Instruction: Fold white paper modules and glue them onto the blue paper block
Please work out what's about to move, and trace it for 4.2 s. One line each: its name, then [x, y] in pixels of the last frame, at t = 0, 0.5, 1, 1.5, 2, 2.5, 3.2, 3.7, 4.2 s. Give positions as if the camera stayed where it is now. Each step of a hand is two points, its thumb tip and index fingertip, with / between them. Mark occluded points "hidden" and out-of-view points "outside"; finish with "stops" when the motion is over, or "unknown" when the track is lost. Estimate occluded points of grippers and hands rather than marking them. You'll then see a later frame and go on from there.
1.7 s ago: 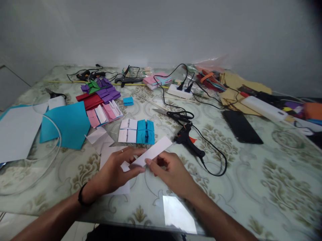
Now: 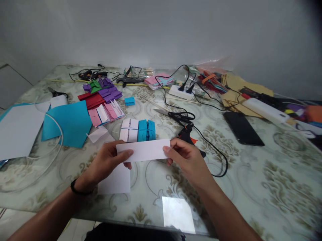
white folded paper strip: [144, 151] [146, 158] [144, 159] [138, 147] [143, 148] [148, 146] [150, 150] [145, 144] [148, 166]
left hand: [133, 151]/[130, 158] [138, 156]/[135, 162] [139, 157]/[134, 166] [130, 147]/[127, 158] [137, 154]/[135, 162] [139, 152]/[137, 168] [140, 159]/[136, 176] [137, 153]/[139, 171] [139, 166]/[147, 150]
right hand: [163, 146]/[168, 154] [155, 156]/[162, 161] [153, 156]/[157, 161] [171, 143]/[172, 143] [156, 154]/[155, 153] [151, 156]/[155, 156] [158, 155]/[160, 157] [156, 157]/[149, 146] [152, 169]/[150, 167]

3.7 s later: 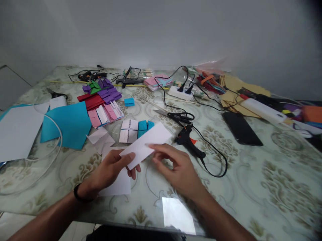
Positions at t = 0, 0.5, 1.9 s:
white folded paper strip: [145, 145] [148, 167] [141, 156]
left hand: [138, 154]/[140, 172] [139, 167]/[147, 150] [140, 165]/[142, 159]
right hand: [156, 158]/[149, 147] [152, 170]/[150, 168] [145, 166]/[144, 178]

